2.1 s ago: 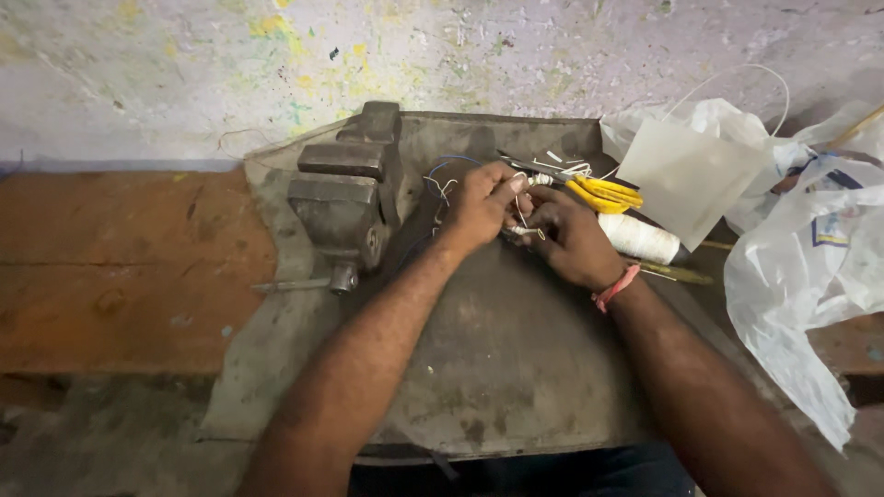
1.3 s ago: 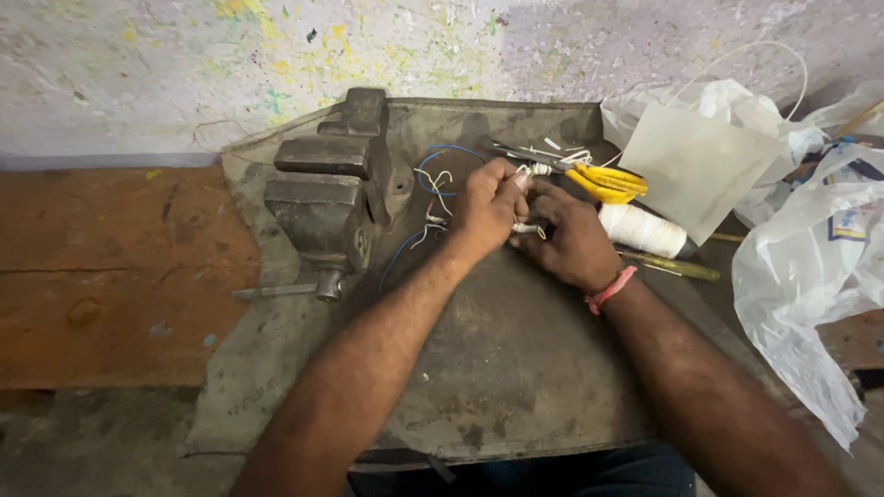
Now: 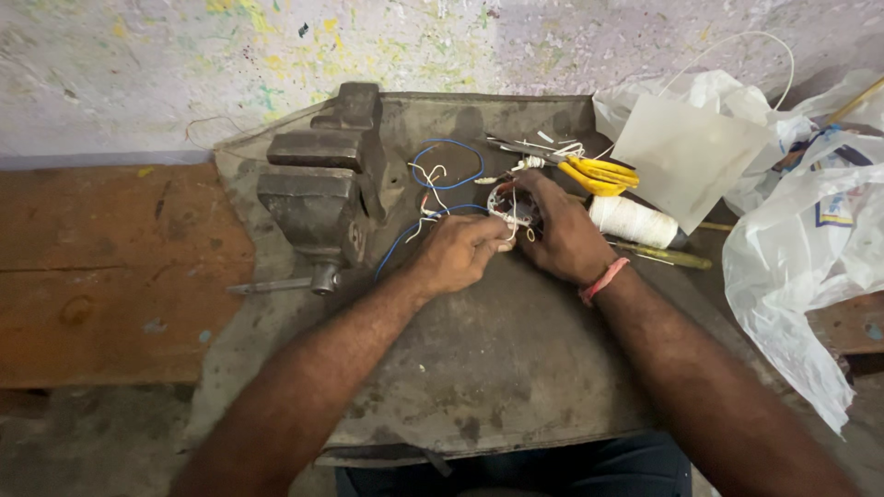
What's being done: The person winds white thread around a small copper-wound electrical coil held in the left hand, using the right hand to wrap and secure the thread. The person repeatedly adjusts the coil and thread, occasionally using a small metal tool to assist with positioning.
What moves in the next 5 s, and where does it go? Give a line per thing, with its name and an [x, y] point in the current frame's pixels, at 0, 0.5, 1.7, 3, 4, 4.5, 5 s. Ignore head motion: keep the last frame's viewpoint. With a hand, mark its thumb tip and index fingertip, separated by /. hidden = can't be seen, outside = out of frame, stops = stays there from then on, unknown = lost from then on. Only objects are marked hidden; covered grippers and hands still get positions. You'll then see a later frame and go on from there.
length of white thread: [512, 221] [514, 202] [503, 174] [506, 181] [520, 173] [542, 151] [527, 159]
left hand: [499, 241]/[506, 234] [492, 206]/[502, 208] [497, 168]/[504, 176] [505, 191]/[511, 192] [513, 193]/[515, 177] stops
right hand: [514, 235]/[516, 175] [509, 214]/[506, 189] [533, 233]/[537, 228] [513, 221]/[525, 173] [535, 176]/[536, 170] [563, 49]/[555, 81] [484, 93]/[496, 99]

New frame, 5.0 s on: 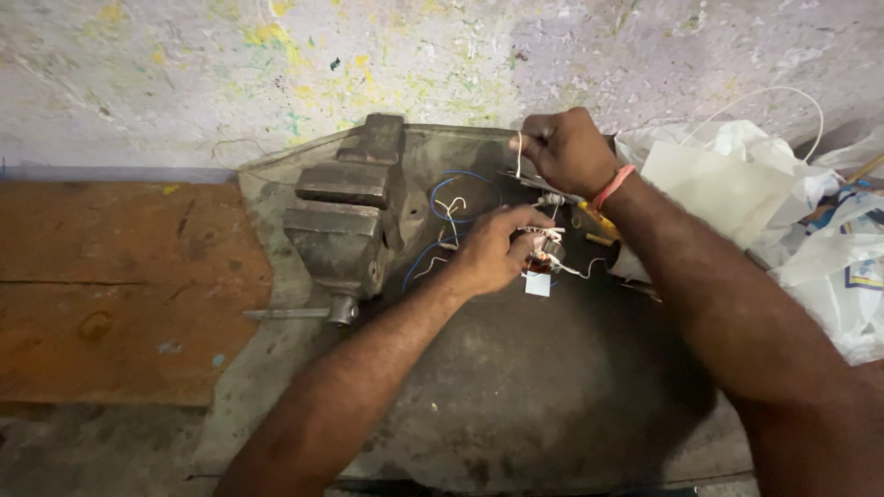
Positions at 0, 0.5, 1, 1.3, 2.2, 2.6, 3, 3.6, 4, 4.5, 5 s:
length of white thread: [557, 207] [557, 207] [564, 201] [555, 217] [503, 286] [539, 260] [542, 274] [539, 272] [540, 267] [534, 246] [533, 268]
left hand: [538, 236]/[548, 223] [537, 236]/[546, 225] [534, 239]/[545, 225] [536, 240]/[546, 215] [544, 262]/[543, 222] [534, 240]/[540, 231] [536, 240]/[539, 230] [536, 239]/[537, 232] [532, 239]/[534, 233] [524, 218]/[521, 216] [524, 264]/[532, 258]
right hand: [518, 140]/[529, 145] [524, 153]/[527, 150] [526, 84]/[551, 92] [500, 125]/[539, 132] [486, 313]/[491, 272] [567, 243]/[567, 246] [557, 217]/[558, 226] [544, 214]/[556, 201] [548, 244]/[544, 235] stops

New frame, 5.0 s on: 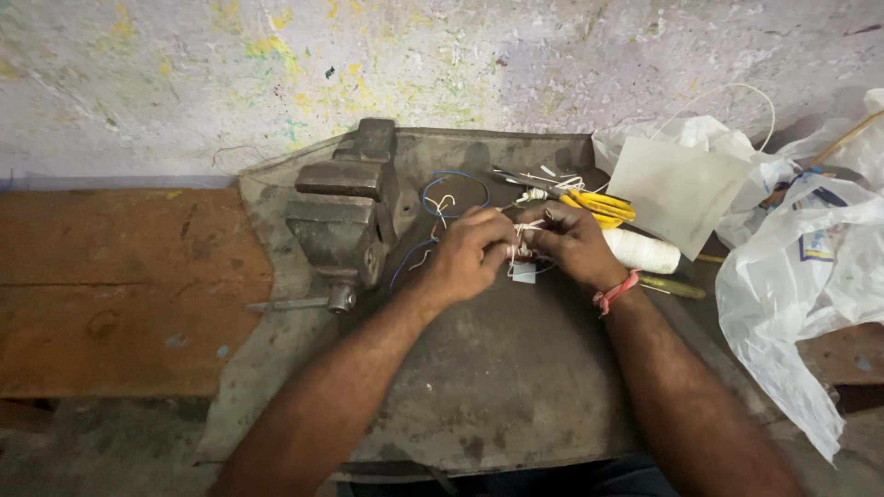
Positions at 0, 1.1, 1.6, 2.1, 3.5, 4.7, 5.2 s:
length of white thread: [514, 248] [516, 271] [494, 256] [502, 245] [507, 238] [520, 247] [520, 247]
left hand: [506, 246]/[512, 239] [515, 310]/[518, 301] [463, 268]/[464, 258] [498, 245]/[495, 243] [507, 253]/[502, 215] [508, 242]/[508, 194] [503, 243]/[508, 193]

